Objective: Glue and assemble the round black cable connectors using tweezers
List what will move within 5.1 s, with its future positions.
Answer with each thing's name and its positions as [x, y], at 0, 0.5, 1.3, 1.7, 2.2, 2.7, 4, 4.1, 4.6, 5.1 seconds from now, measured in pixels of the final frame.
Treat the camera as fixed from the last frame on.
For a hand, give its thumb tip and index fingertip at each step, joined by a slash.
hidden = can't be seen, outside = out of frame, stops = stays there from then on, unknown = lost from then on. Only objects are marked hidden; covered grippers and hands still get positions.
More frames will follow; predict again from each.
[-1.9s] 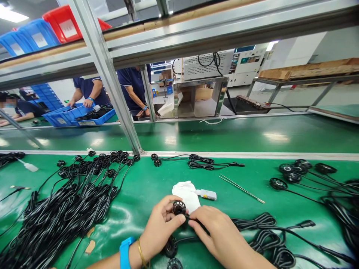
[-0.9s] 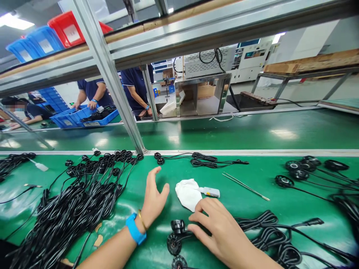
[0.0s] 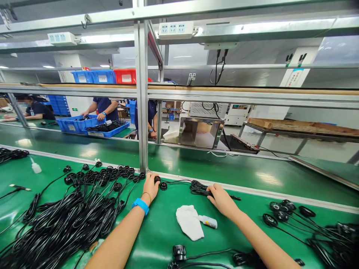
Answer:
round black connector with cable: [157, 180] [175, 192] [187, 218] [190, 225] [192, 224] [193, 223] [194, 223] [194, 223] [195, 226] [192, 227]
left hand: [161, 177]/[159, 174] [178, 195]/[175, 188] [193, 232]/[188, 213] [199, 245]/[197, 221] [194, 228]/[198, 215] [196, 232]/[193, 215] [195, 230]/[193, 218] [195, 229]/[193, 217] [197, 231]/[198, 219] [198, 232]/[196, 224]
right hand: [205, 192]/[209, 192] [265, 223]/[259, 217] [202, 233]/[198, 226] [204, 241]/[198, 230] [202, 242]/[197, 226] [203, 240]/[199, 224] [208, 234]/[206, 240] [209, 233]/[206, 241] [209, 234]/[207, 245] [205, 236]/[203, 249]

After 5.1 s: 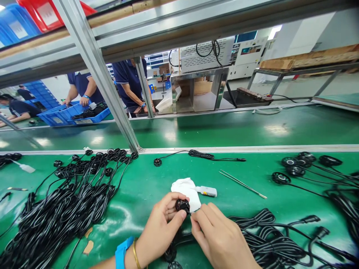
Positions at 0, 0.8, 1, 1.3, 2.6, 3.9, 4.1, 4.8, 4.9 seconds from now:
small white glue bottle: [208, 191] [208, 191] [208, 191] [208, 191] [208, 191] [208, 191] [207, 193] [213, 185] [213, 186]
left hand: [189, 210]/[189, 201] [185, 212]/[188, 194] [186, 215]/[188, 197] [185, 207]/[186, 190] [185, 212]/[182, 197] [187, 218]/[184, 202] [187, 219]/[184, 203] [184, 212]/[180, 199] [183, 212]/[180, 199]
right hand: [197, 215]/[196, 228] [195, 214]/[193, 221] [195, 214]/[193, 223] [194, 213]/[190, 210] [194, 217]/[193, 221] [204, 191]/[205, 185] [204, 192]/[203, 189] [206, 186]/[208, 182] [206, 187]/[207, 181]

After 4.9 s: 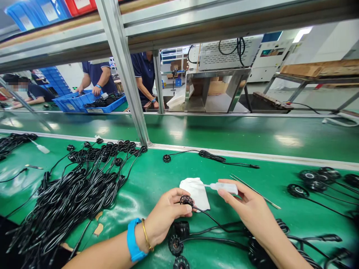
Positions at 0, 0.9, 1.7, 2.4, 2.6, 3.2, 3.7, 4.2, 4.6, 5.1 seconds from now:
round black connector with cable: [186, 202] [185, 198] [185, 197] [185, 198] [185, 198] [188, 201] [192, 206] [191, 209] [192, 214] [193, 206]
small white glue bottle: [227, 188] [237, 194] [232, 205] [232, 191] [220, 192] [218, 195] stops
left hand: [195, 209]/[190, 196] [192, 206]/[188, 192] [193, 206]/[188, 192] [193, 206]/[189, 193] [193, 207]/[189, 194] [196, 210]/[190, 196] [201, 213]/[197, 200] [197, 220]/[197, 207] [192, 225]/[199, 212] [202, 219]/[197, 195]
right hand: [220, 188]/[219, 183] [228, 192]/[226, 192] [223, 205]/[223, 202] [226, 191]/[227, 187] [216, 191]/[217, 188] [209, 211]/[207, 208] [207, 217]/[205, 219] [206, 221]/[205, 225] [206, 225]/[210, 231] [204, 216]/[209, 227]

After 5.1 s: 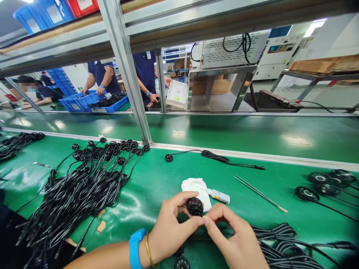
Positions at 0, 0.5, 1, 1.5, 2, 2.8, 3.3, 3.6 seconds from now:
long metal tweezers: [260, 194] [260, 194] [259, 191] [235, 220] [230, 229] [228, 228] [223, 225] [259, 195]
left hand: [203, 220]/[199, 196] [205, 217]/[199, 195] [198, 212]/[197, 197] [202, 214]/[200, 198] [202, 215]/[200, 198] [205, 215]/[204, 206] [204, 218]/[202, 203] [202, 216]/[198, 201]
right hand: [206, 217]/[211, 228] [202, 215]/[205, 228] [264, 192]/[268, 200] [210, 213]/[212, 216] [205, 217]/[205, 223] [205, 214]/[205, 222] [201, 215]/[201, 219] [239, 192]/[238, 190]

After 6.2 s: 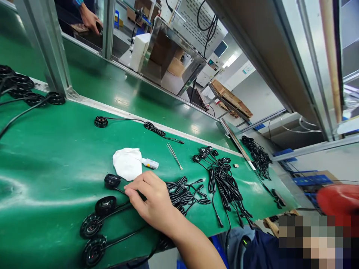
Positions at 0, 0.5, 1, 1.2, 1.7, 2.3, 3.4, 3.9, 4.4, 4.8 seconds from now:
round black connector with cable: [101, 122] [101, 122] [101, 122] [97, 121] [85, 118] [121, 165] [126, 176] [125, 176] [121, 175] [122, 180]
right hand: [128, 190]/[125, 193] [130, 189]/[127, 193] [154, 151]/[153, 151] [156, 134]/[159, 130] [178, 142]/[177, 135] [139, 181]/[136, 173] [143, 187]/[138, 187] [141, 187]/[136, 184] [136, 189]/[132, 186] [136, 192]/[130, 195]

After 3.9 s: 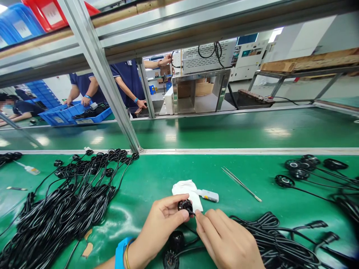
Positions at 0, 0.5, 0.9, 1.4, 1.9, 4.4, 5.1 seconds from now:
left hand: [190, 211]/[190, 197] [190, 214]/[187, 200] [188, 215]/[192, 205] [185, 212]/[189, 195] [190, 214]/[192, 197] [193, 226]/[190, 206] [194, 222]/[190, 204]
right hand: [202, 220]/[197, 217] [196, 222]/[192, 218] [197, 225]/[194, 228] [200, 220]/[197, 223] [198, 220]/[197, 228] [195, 221]/[197, 219] [208, 195]/[206, 190]

